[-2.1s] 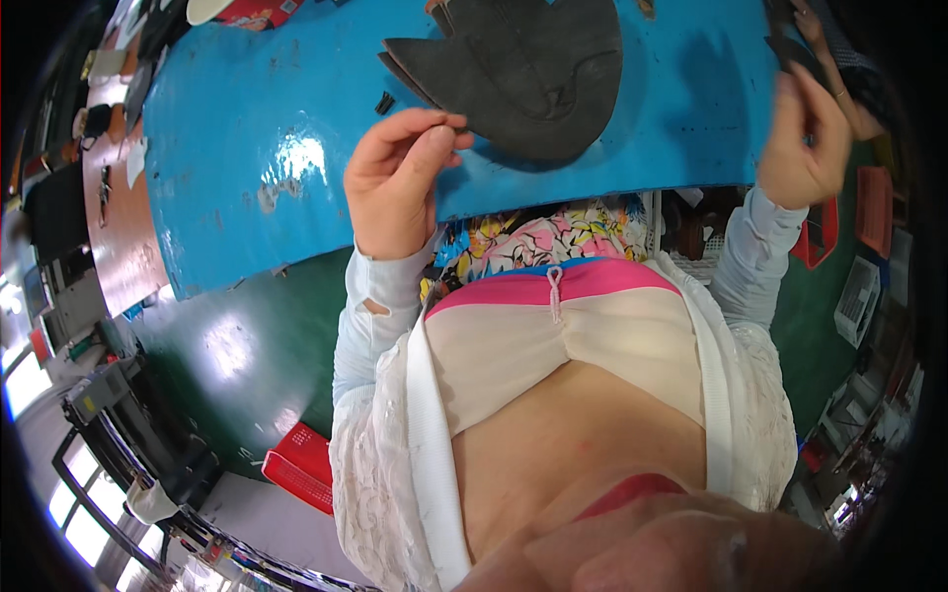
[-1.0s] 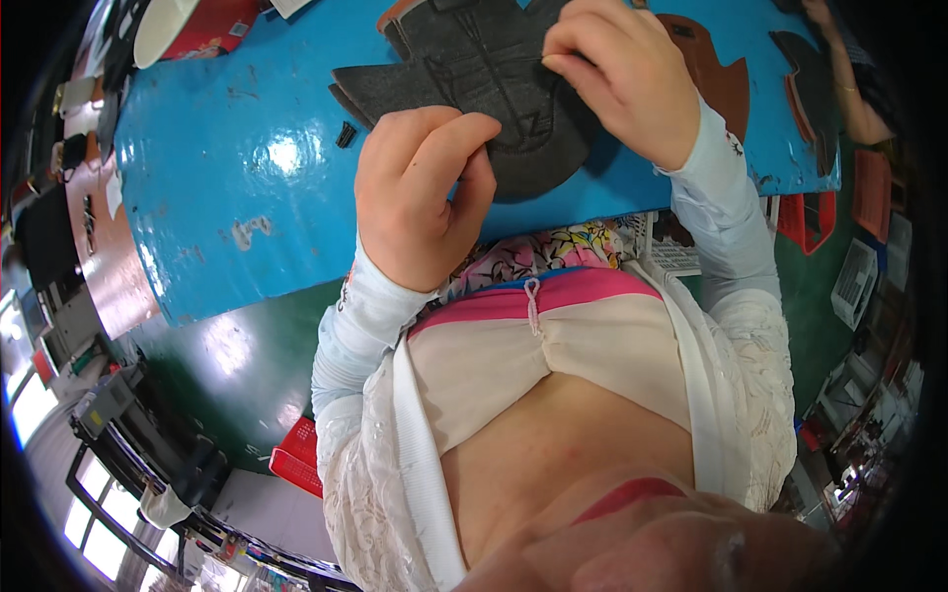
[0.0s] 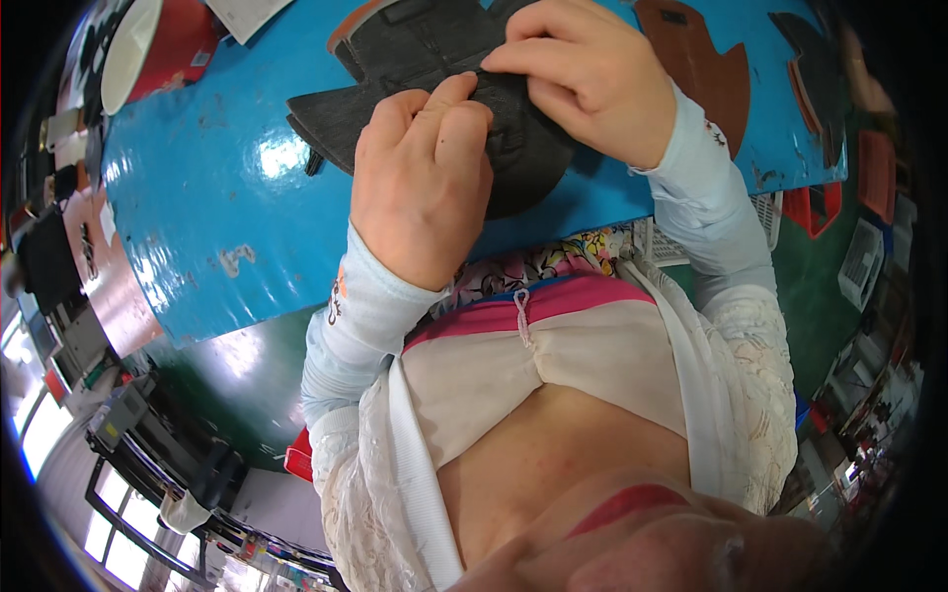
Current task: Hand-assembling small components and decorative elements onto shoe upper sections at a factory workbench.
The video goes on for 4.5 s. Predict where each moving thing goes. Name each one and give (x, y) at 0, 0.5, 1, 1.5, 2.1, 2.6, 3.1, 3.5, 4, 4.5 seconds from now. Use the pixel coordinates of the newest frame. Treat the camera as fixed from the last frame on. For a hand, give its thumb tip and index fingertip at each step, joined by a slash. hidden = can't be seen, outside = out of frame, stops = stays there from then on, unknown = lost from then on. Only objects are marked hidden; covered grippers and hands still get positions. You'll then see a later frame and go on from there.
left hand: (462, 141)/(474, 122) (454, 139)/(453, 123) (455, 128)/(454, 87) (473, 131)/(476, 90) (463, 104)/(470, 69) (452, 105)/(466, 65) (436, 107)/(443, 80) (336, 149)/(351, 168) (361, 156)/(365, 176) (196, 174)/(214, 128)
right hand: (530, 77)/(510, 60) (543, 45)/(536, 32) (524, 10)/(524, 5) (494, 53)/(500, 45) (500, 54)/(496, 46) (513, 51)/(505, 48) (526, 42)/(506, 39) (519, 51)/(501, 45) (518, 47)/(500, 40) outside

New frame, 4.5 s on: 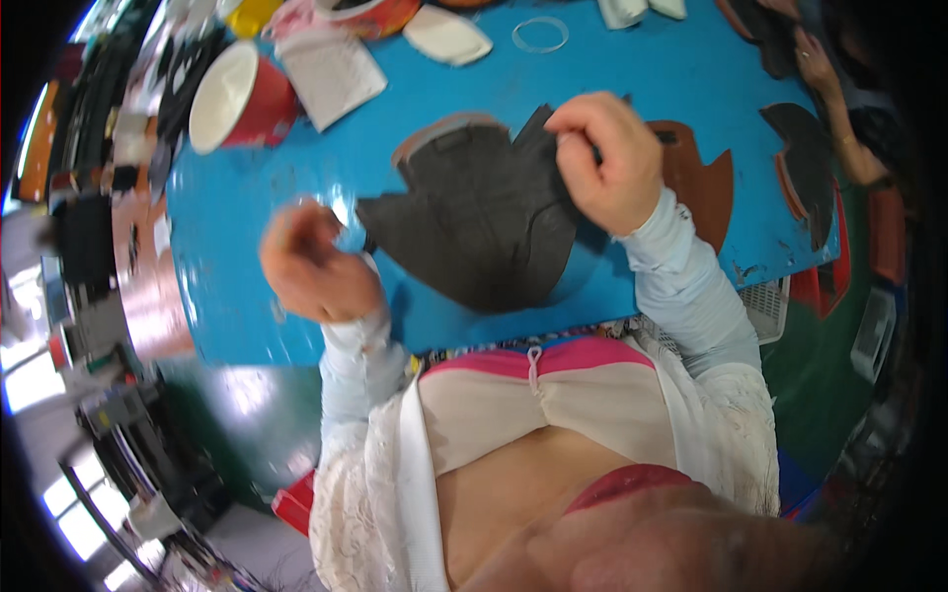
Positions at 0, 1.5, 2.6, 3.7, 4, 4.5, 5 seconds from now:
small block of black strips: hidden (466, 187) (453, 252) (454, 247) (456, 243) (451, 237) (448, 223)
left hand: (284, 236)/(301, 202) (488, 205)/(471, 169) (479, 244)/(465, 234) (473, 245)/(466, 226) (467, 240)/(465, 221) (457, 232)/(458, 215) (461, 220)/(452, 194)
right hand: (574, 132)/(561, 123) (505, 197)/(514, 181) (488, 244)/(489, 239) (487, 243)/(490, 236) (491, 241)/(495, 236) (493, 236)/(494, 235) (636, 91)/(616, 108)

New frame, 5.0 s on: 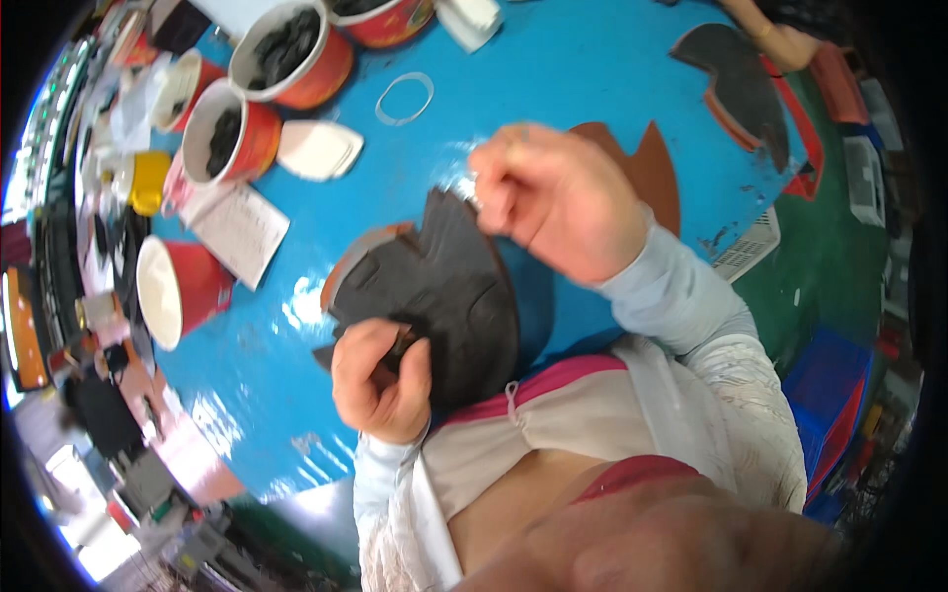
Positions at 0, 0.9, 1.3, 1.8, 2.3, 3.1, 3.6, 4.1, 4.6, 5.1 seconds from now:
small block of black strips: (403, 342) hidden hidden hidden hidden hidden hidden hidden (402, 385) (418, 377)
left hand: (410, 341)/(388, 332) (418, 336)/(417, 321) (385, 380)/(387, 356) (430, 365)/(423, 350) (419, 361)/(418, 343) (421, 360)/(417, 330) (409, 371)/(413, 329) (401, 375)/(397, 338) (402, 390)/(387, 382) (421, 390)/(405, 385)
right hand: (512, 148)/(500, 178) (447, 308)/(452, 296) (451, 272)/(449, 269) (449, 302)/(439, 309) (420, 301)/(412, 301) (451, 303)/(427, 313) (453, 323)/(448, 320) (435, 340)/(432, 335) (432, 387)/(428, 376) (436, 380)/(431, 360)

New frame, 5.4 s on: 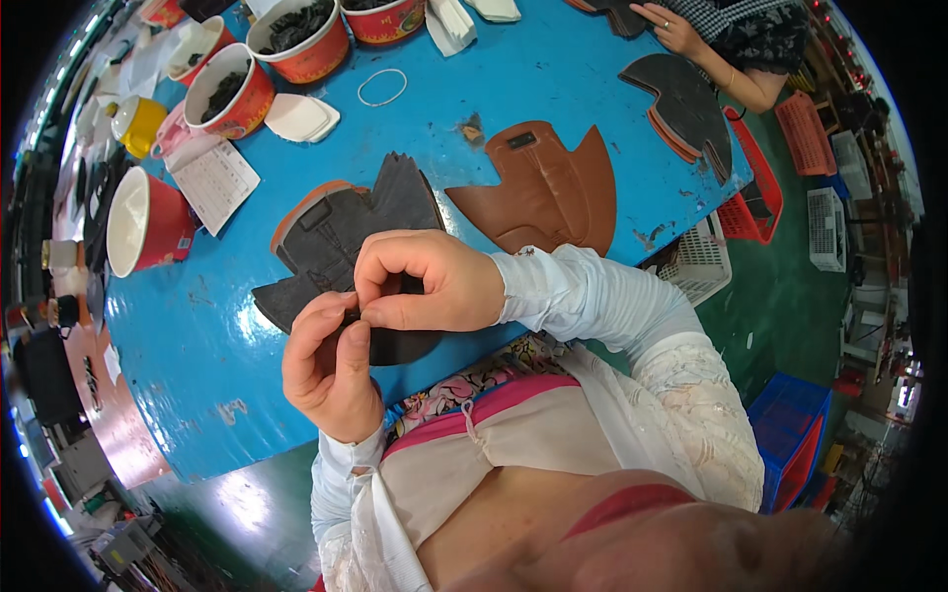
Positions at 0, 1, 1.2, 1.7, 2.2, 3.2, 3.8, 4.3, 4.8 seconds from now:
small block of black strips: (355, 314) (368, 286) (370, 290) (368, 299) hidden hidden hidden hidden hidden
left hand: (360, 328)/(337, 315) (372, 305)/(348, 273) (367, 302)/(356, 271) (360, 309)/(350, 280) (375, 341)/(383, 322) (386, 312)/(388, 271) (380, 314)/(391, 268) (389, 308)/(381, 266) (389, 309)/(384, 265)
right hand: (374, 317)/(377, 305) (387, 287)/(388, 275) (393, 290)/(392, 280) (394, 286)/(391, 277) (411, 243)/(413, 237) (406, 244)/(408, 238) (406, 246)/(404, 241) (408, 244)/(403, 241) (406, 245)/(392, 242)

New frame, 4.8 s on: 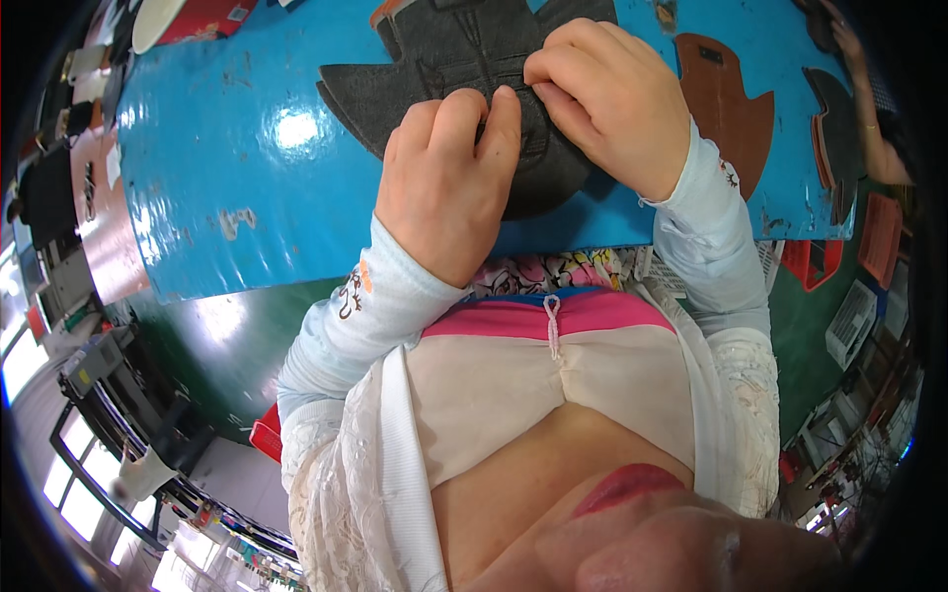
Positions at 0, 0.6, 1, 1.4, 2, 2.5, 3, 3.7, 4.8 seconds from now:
left hand: (487, 149)/(508, 96) (458, 157)/(500, 106) (484, 152)/(505, 98) (384, 158)/(393, 132) (376, 182)/(405, 151) (407, 165)/(434, 121) (403, 165)/(419, 121) (432, 146)/(448, 104) (378, 136)/(388, 103)
right hand: (546, 85)/(538, 72) (567, 84)/(559, 73) (551, 90)/(548, 88) (553, 88)/(543, 88) (480, 146)/(487, 135) (505, 131)/(513, 123) (528, 86)/(505, 57) (540, 86)/(496, 84) (563, 11)/(537, 11)

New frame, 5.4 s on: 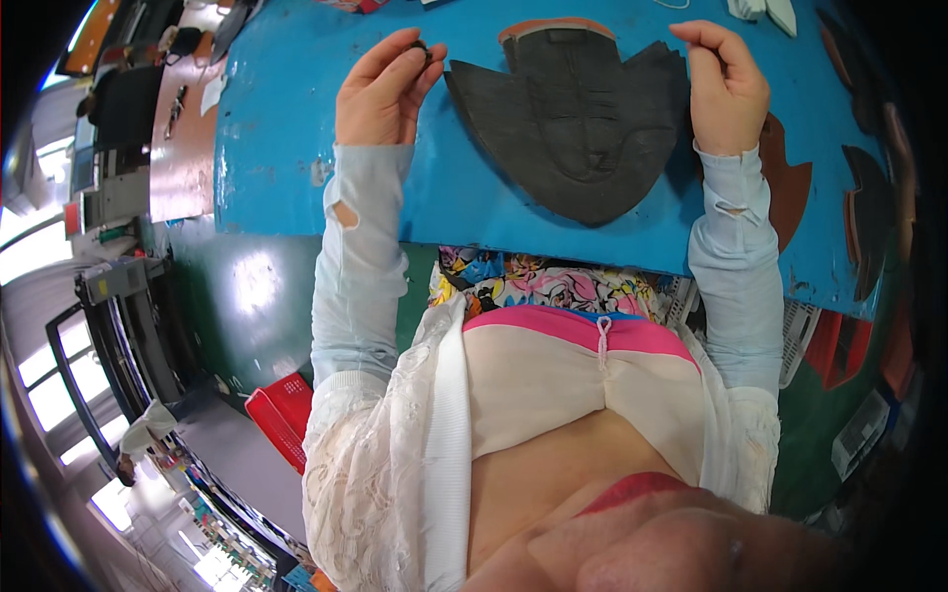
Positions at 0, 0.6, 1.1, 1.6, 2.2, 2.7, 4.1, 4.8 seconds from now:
small block of black strips: (422, 53) (441, 18) (457, 17) (456, 17) (459, 21) (657, 2) (480, 8) outside
left hand: (414, 52)/(414, 32) (444, 23)/(441, 11) (456, 29)/(450, 13) (448, 25)/(442, 20) (440, 29)/(439, 22) (588, 6)/outside (448, 16)/(442, 12) outside
right hand: (696, 46)/(683, 30) (698, 48)/(675, 31) (687, 49)/(663, 33) (684, 48)/(662, 34) (678, 52)/(657, 38) (660, 33)/(664, 8) (721, 31)/(693, 14) (724, 56)/(717, 64)

